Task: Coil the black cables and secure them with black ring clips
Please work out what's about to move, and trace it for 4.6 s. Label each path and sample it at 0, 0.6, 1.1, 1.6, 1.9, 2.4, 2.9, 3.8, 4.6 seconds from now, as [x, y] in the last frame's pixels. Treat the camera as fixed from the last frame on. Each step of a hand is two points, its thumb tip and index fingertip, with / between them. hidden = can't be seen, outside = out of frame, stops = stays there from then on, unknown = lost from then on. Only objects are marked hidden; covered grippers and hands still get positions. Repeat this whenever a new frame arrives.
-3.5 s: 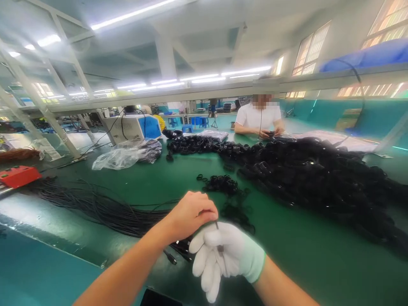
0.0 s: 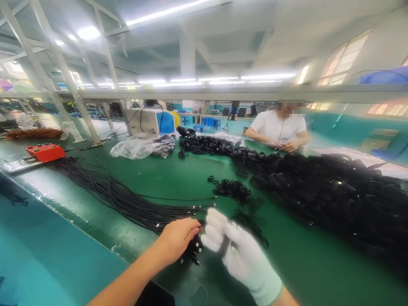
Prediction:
black cable: [224, 246] [217, 256] [219, 269] [214, 254] [218, 268] [219, 276] [220, 255] [217, 246] [213, 252]
left hand: [199, 231]/[204, 238] [213, 246]/[207, 242] [212, 244]/[212, 244] [211, 252]/[209, 246] [212, 259]/[218, 258] [213, 258]/[228, 265] [208, 240]/[224, 245] [209, 239]/[214, 231] [201, 245]/[210, 246]
right hand: [226, 225]/[216, 213] [213, 241]/[206, 240] [218, 254]/[203, 259] [213, 273]/[203, 291] [214, 302]/outside [225, 267]/[214, 269] [211, 286]/[201, 238] [208, 252]/[200, 247] [203, 269]/[196, 261]

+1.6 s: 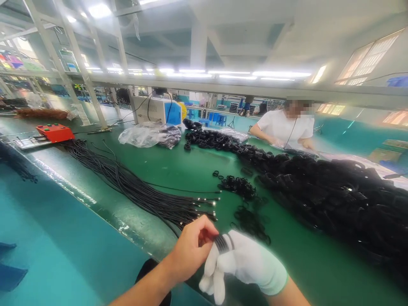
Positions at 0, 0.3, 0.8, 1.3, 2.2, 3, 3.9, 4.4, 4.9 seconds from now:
black cable: [221, 245] [226, 258] [229, 265] [228, 246] [222, 238] [219, 242] [265, 216] [255, 223] [243, 216]
black ring clip: hidden hidden hidden hidden hidden hidden [236, 217] [233, 222] [228, 227]
left hand: [217, 243]/[216, 237] [219, 249]/[226, 249] [222, 248]/[236, 256] [216, 231]/[232, 238] [214, 230]/[220, 223] [207, 235]/[216, 237] [234, 217]/[233, 222] [222, 214]/[222, 223] [216, 235]/[221, 237]
right hand: [223, 262]/[212, 277] [224, 288]/[224, 305] [238, 257]/[225, 258] [221, 274]/[210, 228] [216, 242]/[207, 237] [211, 257]/[203, 249] [255, 210]/[253, 204] [257, 240]/[238, 222] [235, 230]/[227, 213]

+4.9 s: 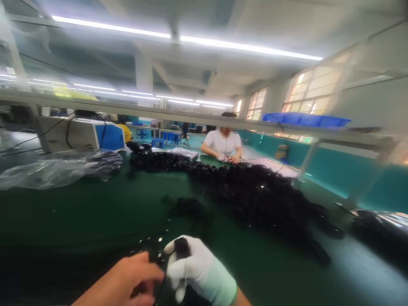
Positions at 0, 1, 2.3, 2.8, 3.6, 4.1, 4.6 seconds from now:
black cable: [182, 253] [184, 271] [160, 271] [171, 271] [158, 274] [163, 273] [161, 269]
black ring clip: [165, 277] [170, 281] hidden [170, 268] hidden hidden hidden
left hand: [148, 299]/[153, 299] [165, 280]/[164, 289] [149, 270]/[168, 253] [155, 255]/[163, 244] [159, 277]/[167, 252] [151, 267]/[164, 248] [154, 266]/[168, 249]
right hand: [170, 279]/[166, 256] [173, 305]/[167, 269] [156, 298]/[155, 258] [182, 254]/[159, 264] [160, 285]/[154, 267] [169, 267]/[156, 263] [156, 285]/[153, 266]

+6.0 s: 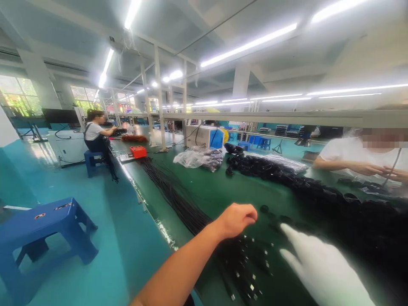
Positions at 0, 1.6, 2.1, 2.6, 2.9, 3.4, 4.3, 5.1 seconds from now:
black cable: hidden [304, 305] outside [311, 297] outside [309, 291] [300, 292] [285, 294]
left hand: [253, 220]/[256, 221] [295, 267]/[289, 265] [299, 298]/[288, 291] [266, 280]/[268, 291] [287, 296]/[279, 284] [264, 268]/[263, 278] [262, 251]/[263, 261] [280, 288]/[273, 277]
right hand: [282, 248]/[282, 232] [311, 297]/[278, 285] [308, 287]/[281, 275] [328, 273]/[314, 271] [298, 293]/[277, 284] [323, 268]/[302, 254] [308, 267]/[292, 252] [280, 296]/[268, 279]

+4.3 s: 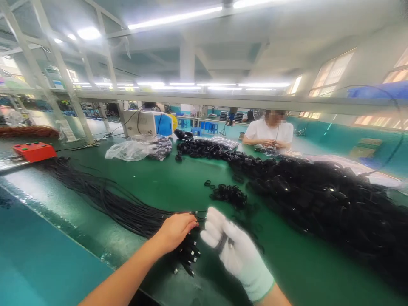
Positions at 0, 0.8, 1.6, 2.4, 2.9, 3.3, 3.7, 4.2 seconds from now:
black cable: [222, 243] [210, 252] [209, 269] [210, 263] [212, 281] [212, 279] [212, 263] [216, 253]
left hand: [198, 224]/[200, 232] [208, 249]/[203, 242] [204, 240]/[207, 243] [202, 256]/[208, 255] [204, 267]/[220, 262] [202, 257]/[218, 258] [200, 249]/[218, 248] [208, 231]/[212, 234]
right hand: [225, 222]/[216, 215] [205, 257]/[197, 247] [208, 255]/[197, 259] [205, 293]/outside outside unknown

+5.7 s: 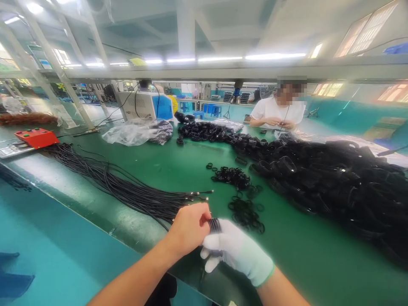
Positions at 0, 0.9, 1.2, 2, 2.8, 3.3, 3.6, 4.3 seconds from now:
black cable: [215, 230] [259, 202] [238, 206] [237, 206] [219, 219] [235, 216] [232, 215] [219, 208]
black ring clip: hidden [232, 203] [224, 211] hidden [219, 232] [222, 218] hidden hidden
left hand: [204, 223]/[209, 225] [228, 201]/[226, 203] [229, 207]/[223, 211] [207, 229]/[216, 227] [215, 237]/[216, 226] [219, 209]/[219, 206] [219, 206]/[225, 197] [213, 198]/[221, 194]
right hand: [203, 244]/[199, 236] [248, 195]/[247, 192] [228, 202]/[229, 198] [231, 220]/[225, 203] [214, 229]/[213, 200] [230, 233]/[222, 209] [223, 233]/[216, 209] [218, 218]/[213, 199]

